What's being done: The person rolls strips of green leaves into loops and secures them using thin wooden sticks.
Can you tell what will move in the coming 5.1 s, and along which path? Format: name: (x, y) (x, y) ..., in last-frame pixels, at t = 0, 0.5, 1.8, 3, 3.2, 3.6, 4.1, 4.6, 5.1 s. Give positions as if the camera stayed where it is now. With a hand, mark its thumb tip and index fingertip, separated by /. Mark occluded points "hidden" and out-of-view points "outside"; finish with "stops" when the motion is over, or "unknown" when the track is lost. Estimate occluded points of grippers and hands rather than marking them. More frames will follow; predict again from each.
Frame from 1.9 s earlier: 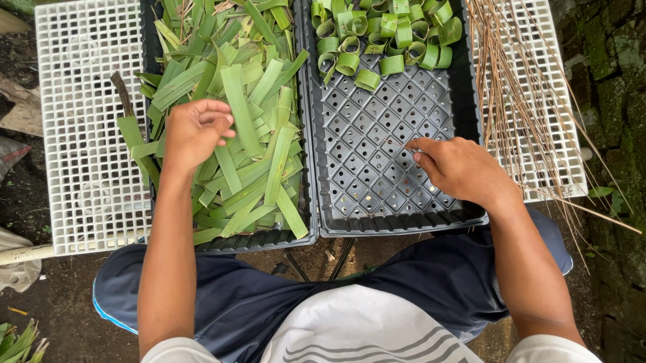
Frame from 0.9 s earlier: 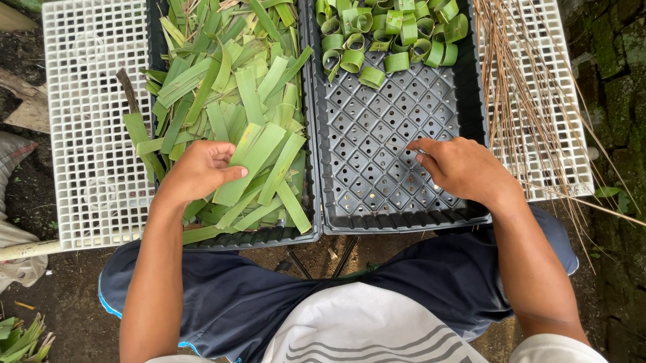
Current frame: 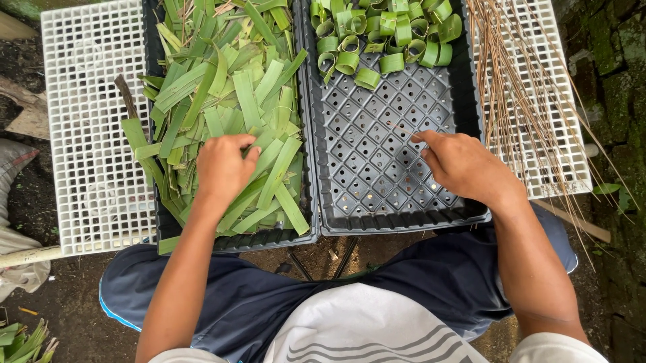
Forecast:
thin wooden stick: (510, 190) (508, 172) (503, 179) (503, 155) (494, 146) (489, 133) (481, 157) (496, 152) (408, 160)
green leaf strip: hidden hidden hidden (395, 132) (394, 128) (395, 111) (404, 113) (342, 86) (343, 92)
green leaf strip: (258, 149) (297, 113) (251, 155) stops
left hand: (258, 151)/(258, 143) (281, 97)/(279, 87) (246, 146)/(236, 129) (394, 111)/(394, 107) (389, 110)/(390, 104) (388, 112)/(389, 103) (383, 106)/(389, 96) (324, 81)/(324, 71) (324, 84)/(323, 77)
right hand: (426, 151)/(415, 143) (436, 141)/(431, 135) (421, 154)/(420, 142) (414, 143)/(404, 140) (406, 148)/(398, 145) (404, 137)/(402, 140) (410, 131)/(411, 141) (445, 111)/(427, 103) (348, 178)/(341, 174)

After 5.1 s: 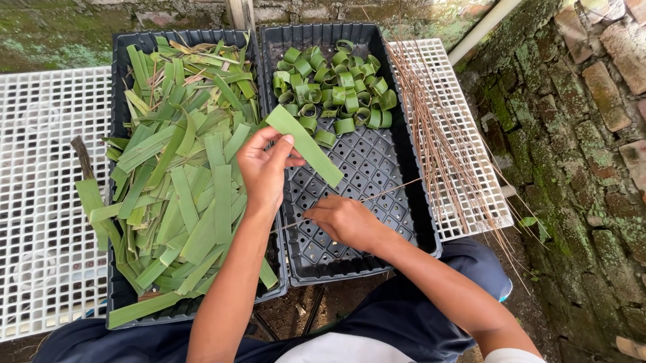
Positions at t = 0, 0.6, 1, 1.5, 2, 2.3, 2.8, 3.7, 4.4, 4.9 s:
thin wooden stick: (363, 200) (409, 183) (407, 183) (410, 183) (408, 183) stops
green leaf strip: (305, 145) (344, 168) (345, 167) (358, 176) (350, 167) (353, 176) (357, 179) (359, 175) (360, 172) (347, 175)
left hand: (289, 139)/(288, 133) (337, 159)/(337, 147) (335, 160)/(340, 149) (340, 166)/(356, 164) (341, 169)/(342, 158) (342, 168)/(347, 160) (337, 168)/(356, 171) (341, 174)/(346, 168) (354, 180)/(358, 170) (346, 174)/(350, 184)
right hand: (313, 218)/(307, 216) (352, 183)/(347, 181) (350, 183)/(350, 187) (358, 187)/(361, 193) (358, 182)/(362, 195) (358, 182)/(367, 197) (360, 178)/(358, 194) (365, 183)/(358, 188) (359, 183)/(354, 185) (347, 188)/(346, 187)

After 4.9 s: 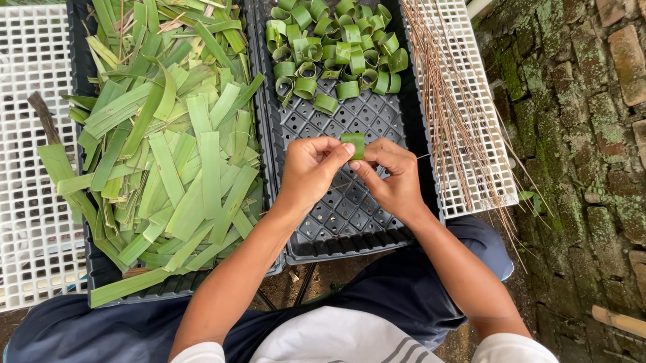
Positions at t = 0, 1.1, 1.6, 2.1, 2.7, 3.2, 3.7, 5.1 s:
thin wooden stick: (416, 158) (379, 180) (441, 198) (437, 195) (438, 199) (435, 196) (436, 190) (433, 168)
green leaf strip: (352, 146) (298, 112) (340, 142) (341, 146) (346, 149) (351, 160) (349, 151) (349, 156)
left hand: (352, 145)/(355, 157) (296, 123)/(299, 121) (339, 153)/(341, 154) (342, 157)/(345, 161) (344, 161)/(349, 164) (343, 166)/(354, 177) (339, 161)/(351, 155) (340, 163)/(347, 164)
right hand: (352, 160)/(350, 159) (296, 194)/(292, 200) (372, 155)/(359, 151) (362, 161)/(356, 164) (365, 165)/(360, 168) (362, 170)/(358, 175) (362, 164)/(359, 166) (359, 161)/(357, 165)

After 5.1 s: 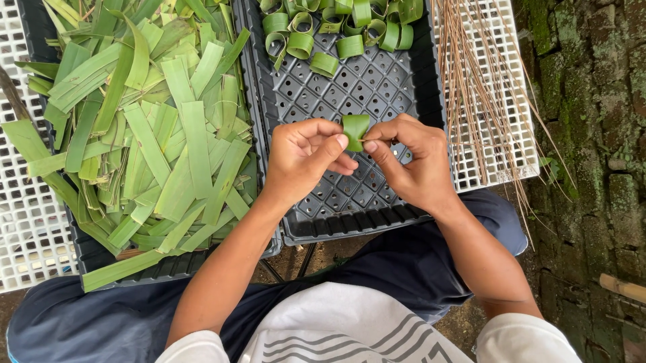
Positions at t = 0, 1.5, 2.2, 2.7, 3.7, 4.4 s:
thin wooden stick: (454, 144) (451, 133) (460, 132) (458, 131) (459, 134) (460, 128)
green leaf strip: (355, 131) (357, 142) (353, 128) (352, 130) (354, 127) (348, 120)
right hand: (367, 136)/(364, 142) (356, 148)/(362, 149) (368, 135)/(367, 139) (369, 131)/(368, 136) (364, 136)/(367, 140) (372, 126)/(369, 132)

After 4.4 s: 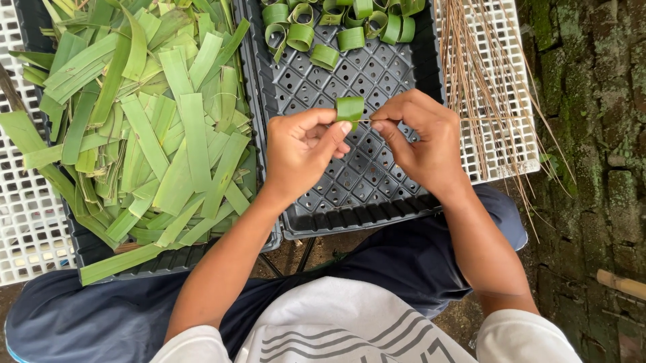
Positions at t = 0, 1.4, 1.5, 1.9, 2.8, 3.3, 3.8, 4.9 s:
thin wooden stick: (462, 119) (455, 116) (454, 116) (449, 114) (452, 101) (457, 113) (469, 107) (474, 115)
green leaf strip: (349, 111) (340, 110) (337, 109) (330, 90) (345, 96) (344, 72) (348, 80) (373, 102)
left hand: (344, 126)/(351, 127) (338, 112)/(342, 113) (336, 109)/(340, 111) (330, 98)/(334, 97) (344, 102)/(348, 97) (346, 90)/(349, 89) (347, 93)/(349, 87) (352, 108)/(358, 102)
right hand: (374, 117)/(370, 123) (368, 105)/(362, 110) (371, 102)/(362, 111) (359, 92)/(355, 98) (355, 102)/(356, 109) (362, 90)/(359, 95) (365, 97)/(376, 75) (369, 107)/(364, 91)

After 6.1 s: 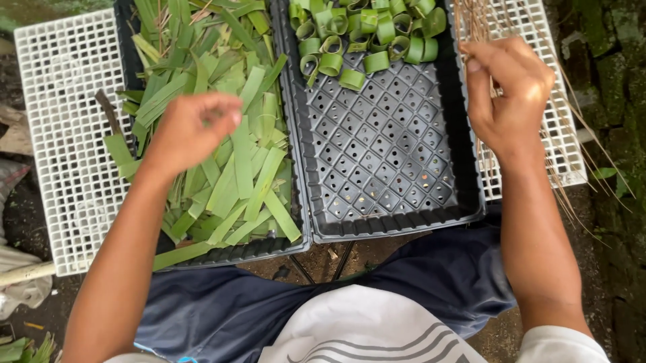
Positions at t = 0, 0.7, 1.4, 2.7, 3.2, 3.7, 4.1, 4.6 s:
thin wooden stick: (530, 116) (501, 126) (501, 135) (479, 137) (464, 128) (467, 153) (458, 176) (459, 178)
green leaf strip: (242, 156) (242, 156) (242, 156) (367, 114) (368, 118) (373, 106) (380, 125) (380, 127)
left hand: (237, 116)/(243, 105) (199, 171)/(199, 171) (242, 167)/(235, 163) (362, 113)/(360, 110) (365, 118)/(367, 109) (367, 111)/(367, 99) (364, 111)/(375, 103) (363, 114)/(376, 118)
right hand: (482, 55)/(464, 48) (434, 89)/(426, 77) (425, 101)/(417, 93) (395, 132)/(386, 124) (387, 141)/(377, 142) (382, 132)/(380, 131) (382, 133)/(383, 137) (386, 132)/(385, 135)

